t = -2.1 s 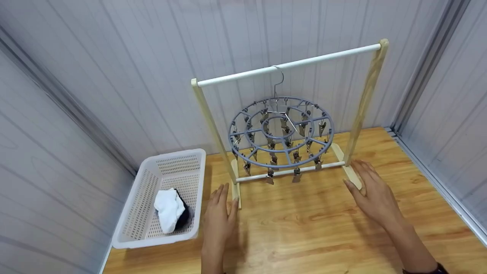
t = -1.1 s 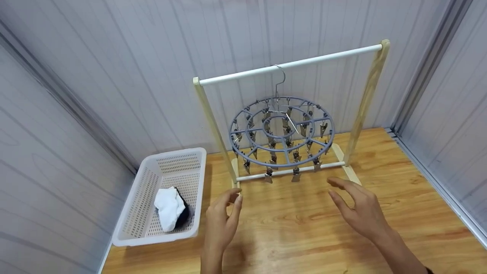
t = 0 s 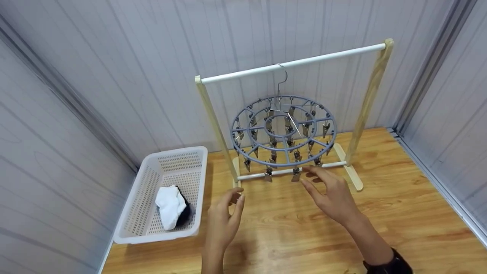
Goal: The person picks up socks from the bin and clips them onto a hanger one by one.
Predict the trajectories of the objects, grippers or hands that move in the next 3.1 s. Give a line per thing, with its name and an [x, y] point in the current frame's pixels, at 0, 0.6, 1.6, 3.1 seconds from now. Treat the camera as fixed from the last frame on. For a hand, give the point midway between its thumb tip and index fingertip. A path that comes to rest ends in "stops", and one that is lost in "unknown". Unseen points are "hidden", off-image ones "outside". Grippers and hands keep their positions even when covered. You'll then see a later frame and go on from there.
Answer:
left hand: [241, 192] [242, 191] [242, 192] [222, 190]
right hand: [299, 174] [289, 172] stops

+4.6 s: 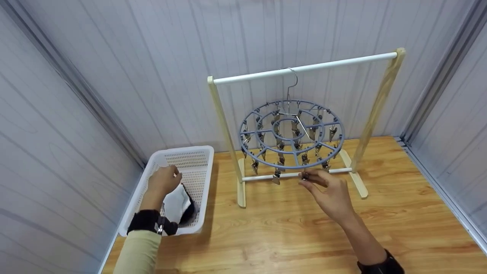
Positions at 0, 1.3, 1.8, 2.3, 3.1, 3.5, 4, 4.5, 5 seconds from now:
white sock: [176, 204] [176, 204] [178, 201] [179, 197] [178, 197] [180, 196] [193, 191] [214, 186] [256, 204]

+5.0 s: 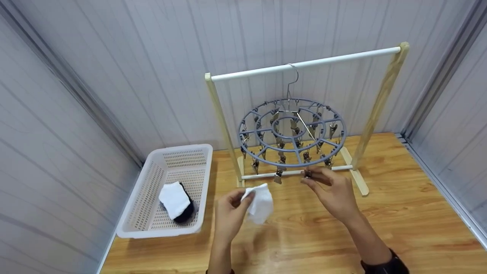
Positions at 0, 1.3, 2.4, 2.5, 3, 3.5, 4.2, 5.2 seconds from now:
white sock: [260, 203] [282, 207] [283, 205] [282, 205] [283, 206] [286, 209] [293, 207] [291, 207]
left hand: [251, 192] [276, 192] [276, 190] [276, 191] [277, 192] [281, 194] [289, 189] [287, 188]

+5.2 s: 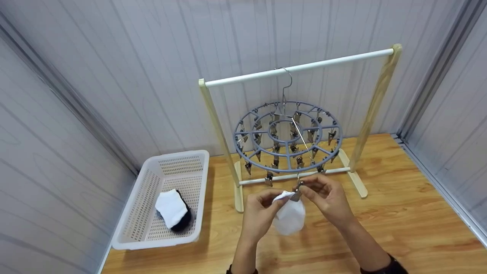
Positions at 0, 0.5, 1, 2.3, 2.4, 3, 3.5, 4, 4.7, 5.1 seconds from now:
white sock: [289, 213] [279, 211] [271, 211] [269, 212] [269, 212] [269, 211] [274, 204] [267, 200] [277, 196] [277, 196]
left hand: [285, 194] [276, 193] [268, 192] [265, 193] [266, 193] [265, 193] [264, 194] [260, 192] [225, 184] [207, 183]
right hand: [298, 185] [303, 178] [317, 173] [297, 178] [297, 178] [298, 181] stops

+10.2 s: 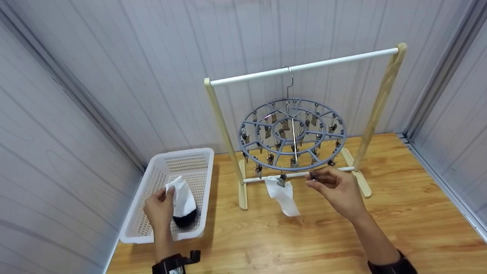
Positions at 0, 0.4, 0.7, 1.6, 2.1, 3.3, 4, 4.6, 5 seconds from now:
white sock: [182, 196] [185, 195] [187, 194] [190, 195] [212, 199] [278, 204] [287, 206] [290, 206] [291, 208]
left hand: [168, 186] [170, 185] [171, 185] [180, 188] [199, 187] [272, 191] [282, 193] [285, 194] [288, 195]

